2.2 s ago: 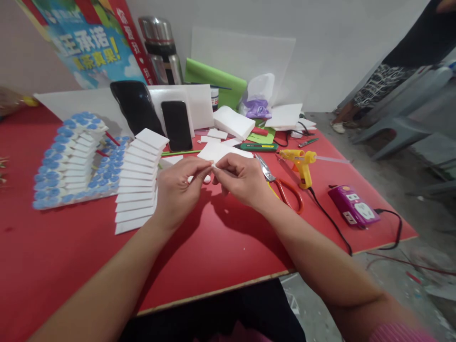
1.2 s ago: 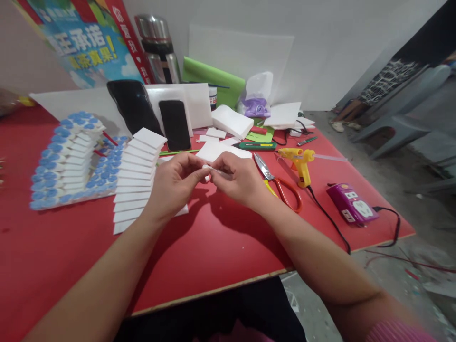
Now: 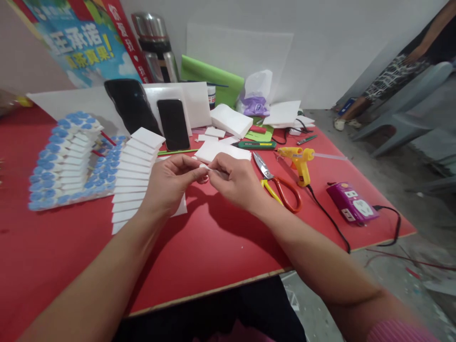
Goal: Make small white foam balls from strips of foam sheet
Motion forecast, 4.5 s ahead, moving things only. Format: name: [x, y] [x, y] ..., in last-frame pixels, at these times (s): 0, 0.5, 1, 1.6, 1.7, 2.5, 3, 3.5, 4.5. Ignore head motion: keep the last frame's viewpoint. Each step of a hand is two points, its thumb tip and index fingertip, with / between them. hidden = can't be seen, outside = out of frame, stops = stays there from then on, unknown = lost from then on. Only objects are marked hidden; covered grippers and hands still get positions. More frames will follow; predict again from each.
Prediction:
white foam strip: [205, 167] [208, 180] [206, 172] [209, 164] [209, 164] [210, 158] [221, 177] [212, 168] [221, 175]
left hand: [211, 172]/[201, 168] [218, 189]/[202, 181] [217, 180]/[215, 170] [212, 168]/[216, 165] [213, 169]/[214, 166] [197, 159]/[196, 163] [211, 171]/[212, 171] [212, 169]/[212, 170] [210, 169]/[212, 165]
right hand: [208, 173]/[214, 180] [209, 183]/[216, 190] [208, 173]/[210, 182] [208, 166]/[215, 174] [208, 167]/[216, 173] [233, 165]/[220, 168] [210, 167]/[202, 170] [206, 169]/[216, 177] [210, 159]/[212, 172]

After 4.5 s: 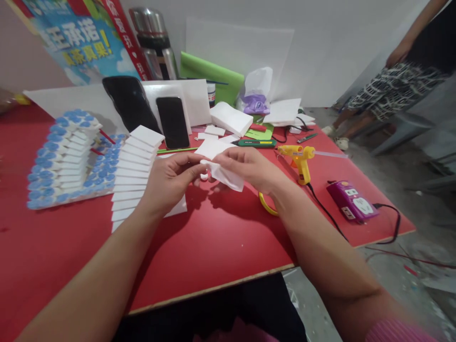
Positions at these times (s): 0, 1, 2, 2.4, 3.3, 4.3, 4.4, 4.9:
white foam strip: [221, 174] [207, 171] [209, 166] [206, 171] [208, 164] [215, 169] [214, 169] [210, 166]
left hand: [210, 167]/[211, 163] [214, 175]/[206, 171] [213, 171]/[206, 167] [214, 177]/[204, 171] [215, 166]/[211, 165] [209, 167]/[207, 164] stops
right hand: [210, 158]/[212, 170] [206, 171]/[213, 181] [207, 167]/[213, 175] [209, 173]/[210, 181] [209, 164]/[215, 172] [212, 160]/[207, 165] [210, 165]/[205, 164] [215, 168]/[216, 175]

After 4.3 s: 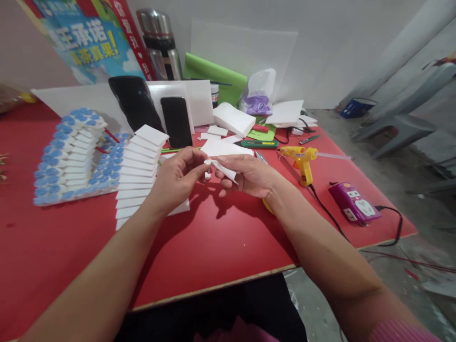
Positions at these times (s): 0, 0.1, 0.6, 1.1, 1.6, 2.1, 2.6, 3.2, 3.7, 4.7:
white foam strip: [219, 168] [218, 168] [214, 165] [211, 166] [211, 167] [221, 171] [215, 167] [213, 164] [208, 166] [210, 162]
right hand: [216, 159]/[212, 164] [215, 164]/[209, 163] [219, 167]/[220, 174] [216, 170]/[219, 177] [218, 171]/[216, 174] [218, 153]/[205, 161] [212, 167]/[209, 161] [216, 166]/[220, 171] [217, 171]/[215, 177] [215, 164]/[219, 172]

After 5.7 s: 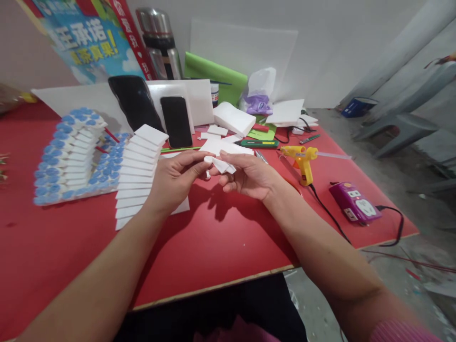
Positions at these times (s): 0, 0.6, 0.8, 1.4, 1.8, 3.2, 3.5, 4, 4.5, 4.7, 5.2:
white foam strip: [217, 164] [211, 160] [208, 159] [210, 164] [208, 165] [206, 162] [208, 163] [208, 168] [210, 167] [212, 166] [211, 163]
left hand: [212, 163]/[213, 156] [214, 162]/[213, 156] [213, 161]/[213, 157] [216, 168]/[210, 163] [215, 171]/[211, 163] [216, 167]/[211, 160] [215, 168]/[211, 162] [218, 175]/[207, 167] [218, 173]/[219, 162] [216, 169]/[220, 162] [216, 165]/[214, 163]
right hand: [218, 155]/[210, 159] [215, 164]/[214, 166] [210, 162]/[215, 166] [215, 167]/[217, 173] [213, 169]/[214, 177] [209, 163]/[209, 167] [212, 164]/[216, 172] [214, 169]/[215, 179] [214, 168]/[215, 177] [215, 166]/[218, 174] [213, 172]/[216, 172]

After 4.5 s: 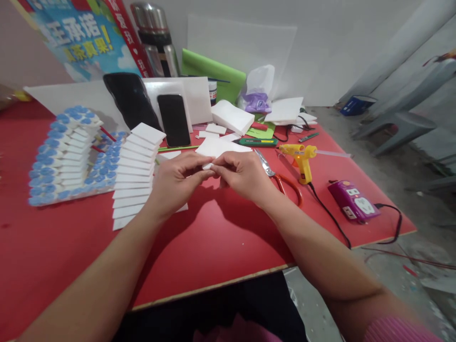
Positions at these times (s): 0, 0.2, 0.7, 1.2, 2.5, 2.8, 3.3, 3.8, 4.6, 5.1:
white foam strip: [209, 166] [210, 165] [209, 161] [195, 166] [207, 169] [209, 168] [215, 165] [212, 163] [202, 159] [205, 163]
left hand: [216, 172]/[217, 161] [214, 168]/[218, 161] [214, 164]/[212, 162] [201, 167]/[203, 172] [211, 169]/[208, 173] [212, 168]/[212, 169] [216, 167]/[215, 167] [215, 166]/[213, 163] [206, 157]/[201, 161] [206, 160]/[205, 162]
right hand: [212, 167]/[214, 176] [213, 165]/[217, 173] [212, 171]/[214, 171] [218, 159]/[218, 162] [217, 173]/[214, 173] [213, 168]/[218, 166] [214, 166]/[220, 169] [211, 164]/[217, 169] [215, 163]/[219, 165] [211, 171]/[211, 176]

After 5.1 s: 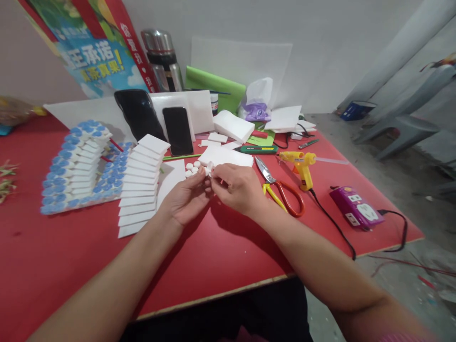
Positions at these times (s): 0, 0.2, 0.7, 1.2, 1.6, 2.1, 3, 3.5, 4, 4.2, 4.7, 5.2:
white foam strip: [208, 171] [209, 170] [203, 167] [209, 173] [202, 167] stops
yellow hot glue gun: [301, 162] [301, 162] [301, 162] [300, 165] [286, 145] [237, 172] [238, 172] [235, 175] [241, 170] [238, 173] [237, 173] [241, 170]
left hand: [208, 169]/[208, 170] [210, 169]/[208, 170] [206, 165]/[202, 169] [217, 177]/[210, 172] [204, 166]/[200, 171] [201, 163]/[195, 170] [203, 165]/[197, 171] [201, 165]/[199, 170] [200, 163]/[196, 170] [204, 165]/[199, 169] stops
right hand: [213, 179]/[214, 184] [211, 180]/[211, 183] [267, 189]/[284, 200] [291, 175]/[298, 180] [270, 156]/[266, 162] [230, 182]/[235, 198] [229, 179]/[240, 200] [227, 184]/[240, 205] [232, 178]/[243, 200] [230, 182]/[242, 202] [229, 182]/[242, 202] [233, 178]/[244, 201]

